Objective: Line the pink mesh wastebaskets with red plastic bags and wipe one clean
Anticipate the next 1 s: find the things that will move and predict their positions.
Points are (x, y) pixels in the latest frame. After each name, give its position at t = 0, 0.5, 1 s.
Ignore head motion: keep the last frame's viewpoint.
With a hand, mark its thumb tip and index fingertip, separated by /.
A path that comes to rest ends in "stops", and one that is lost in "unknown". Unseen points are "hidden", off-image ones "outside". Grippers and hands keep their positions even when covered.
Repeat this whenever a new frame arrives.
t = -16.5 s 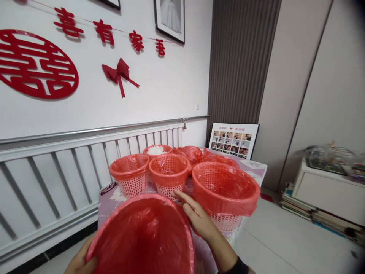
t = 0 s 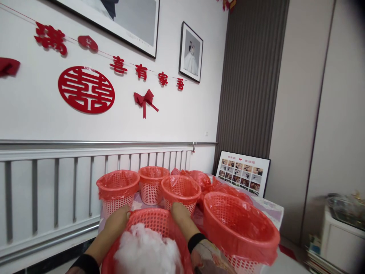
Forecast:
right hand: (169, 206)/(171, 203) (170, 206)/(172, 209) (176, 199)/(175, 205)

